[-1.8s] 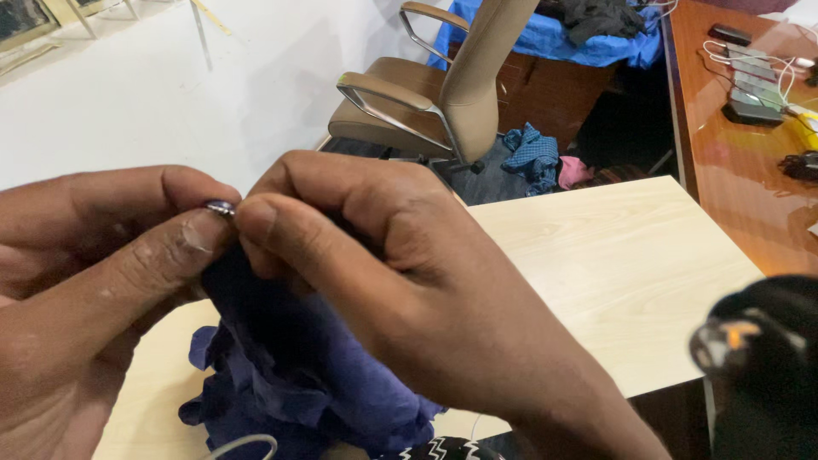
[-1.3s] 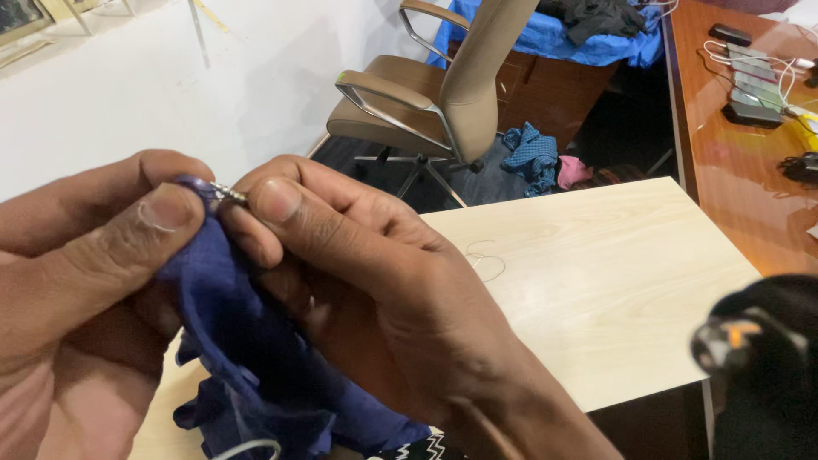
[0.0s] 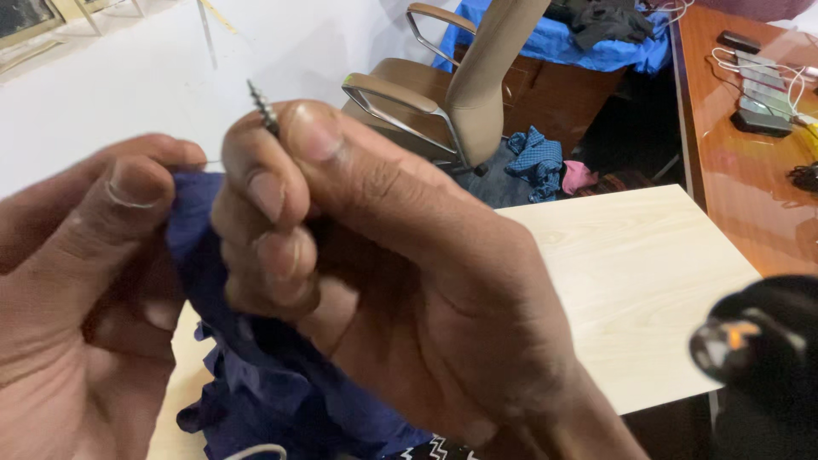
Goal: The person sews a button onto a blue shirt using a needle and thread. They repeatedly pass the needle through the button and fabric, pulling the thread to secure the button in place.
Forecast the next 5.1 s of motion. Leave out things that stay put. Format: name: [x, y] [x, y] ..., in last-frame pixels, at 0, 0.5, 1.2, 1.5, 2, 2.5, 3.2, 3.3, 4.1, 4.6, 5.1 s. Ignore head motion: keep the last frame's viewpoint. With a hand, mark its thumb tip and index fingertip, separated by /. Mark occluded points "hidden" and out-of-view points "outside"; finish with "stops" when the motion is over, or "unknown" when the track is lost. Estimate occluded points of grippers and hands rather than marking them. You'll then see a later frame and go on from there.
blue shirt: [275, 364] [297, 339] [297, 359] [301, 370] [290, 375] [310, 354] [329, 363] [328, 361] [337, 363] [334, 363] [325, 372]
metal screw: [263, 109] [315, 146] hidden hidden hidden hidden hidden hidden hidden hidden hidden
small purple button: hidden [174, 169] [212, 205] [229, 220] [261, 191] [296, 160] [365, 263] [365, 262] [368, 255] stops
left hand: [140, 168]/[172, 173] [162, 185]/[183, 152] [203, 228]/[220, 189] [192, 238]/[166, 180] [207, 247]/[171, 189] [209, 248]/[182, 196] [244, 294]/[254, 280] [251, 302]/[260, 286] [248, 309]/[250, 293] [226, 319]/[229, 311] [227, 324]/[232, 315]
right hand: [338, 124]/[339, 251] [313, 161]/[291, 174] [259, 205]/[251, 204] [242, 238]/[238, 204] [236, 244]/[233, 219] [319, 162]/[308, 162] [371, 265]/[365, 266] [376, 270]/[372, 269] [380, 260]/[384, 262] [384, 239]/[389, 239] [297, 284]/[294, 271]

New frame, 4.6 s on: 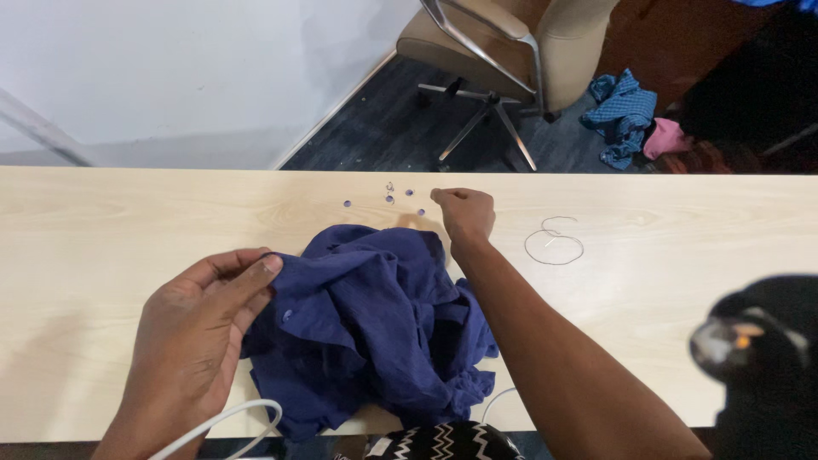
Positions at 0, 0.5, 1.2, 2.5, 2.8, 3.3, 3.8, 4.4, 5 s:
blue shirt: [367, 326] [356, 331] [320, 346] [324, 355] [329, 362] [339, 331] [338, 323] [329, 331] [324, 346]
small purple button: hidden hidden hidden [235, 201] [246, 202] [224, 192] [174, 170] [227, 182] [244, 196]
left hand: [264, 264]/[268, 255] [264, 271]/[270, 260] [227, 263]/[257, 259] [186, 185]/[195, 158] [213, 223]/[239, 181] [182, 212]/[211, 185] [166, 191]/[164, 154] [198, 213]/[202, 170] [221, 216]/[224, 177]
right hand: [433, 196]/[438, 196] [338, 236]/[336, 220] [270, 279]/[295, 262] [235, 242]/[259, 198] [258, 234]/[270, 206] [350, 193]/[346, 181] [370, 146]/[376, 114] [307, 185]/[311, 154] [289, 222]/[266, 195]

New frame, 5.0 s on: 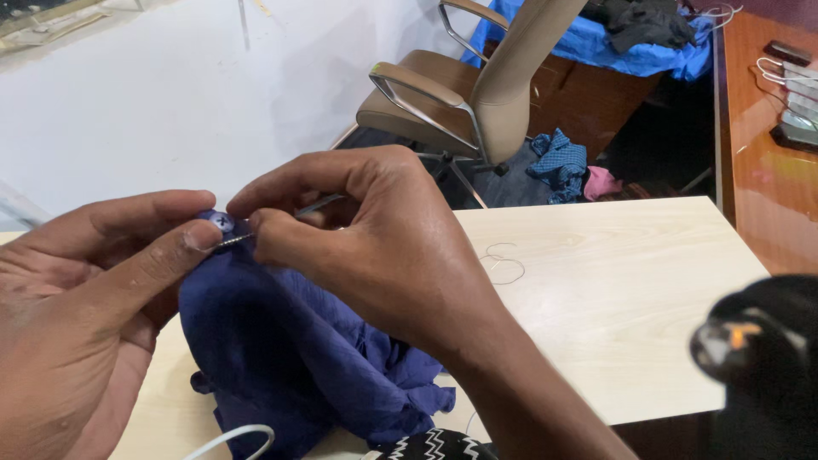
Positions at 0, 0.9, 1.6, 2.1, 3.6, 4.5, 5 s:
blue shirt: [294, 351] [289, 345] [295, 343] [294, 344] [288, 339] [282, 338] [263, 339]
metal screw: [235, 240] [230, 212] [223, 200] [223, 200] [220, 191] [213, 192] [224, 192]
small purple button: [220, 222] [214, 213] [206, 202] [207, 202] [207, 192] [204, 193] [211, 198]
left hand: [200, 238]/[203, 208] [191, 226]/[196, 197] [179, 218]/[188, 191] [175, 218]/[188, 192] [176, 208]/[184, 181] [175, 206]/[183, 181] [181, 217]/[195, 187]
right hand: [258, 224]/[240, 209] [258, 217]/[244, 200] [251, 207]/[239, 194] [256, 208]/[243, 195] [250, 201]/[239, 181] [240, 194]/[226, 174] [257, 186]/[220, 202]

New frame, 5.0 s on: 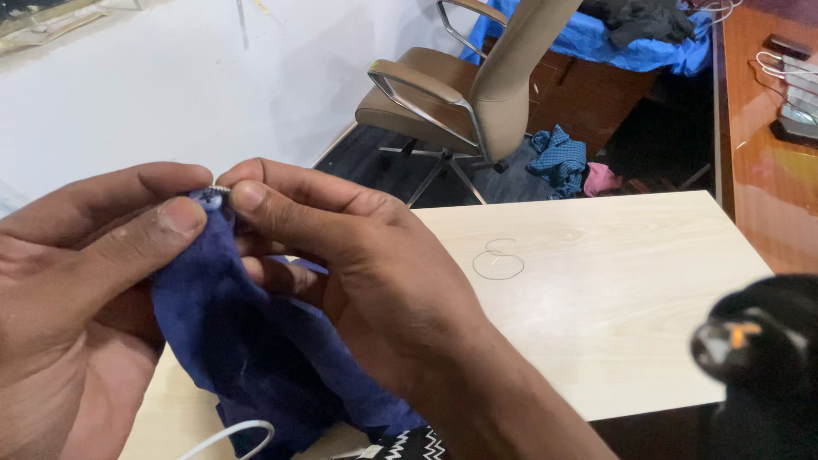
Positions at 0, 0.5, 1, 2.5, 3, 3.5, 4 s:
metal screw: [220, 190] [213, 194] [196, 197] [208, 183] [255, 136] [209, 192] [250, 147]
small purple button: [208, 198] [186, 193] [189, 197] [209, 203] [212, 215] [201, 196] [222, 225]
left hand: [178, 217]/[193, 187] [145, 208]/[164, 183] [164, 215]/[171, 189] [179, 224]/[189, 188] [183, 238]/[195, 211] [170, 219]/[175, 191] [196, 238]/[203, 209]
right hand: [253, 184]/[217, 200] [246, 190]/[225, 187] [215, 192]/[202, 183] [248, 183]/[220, 181] [290, 137]/[259, 136] [230, 194]/[220, 171] [278, 150]/[249, 155]

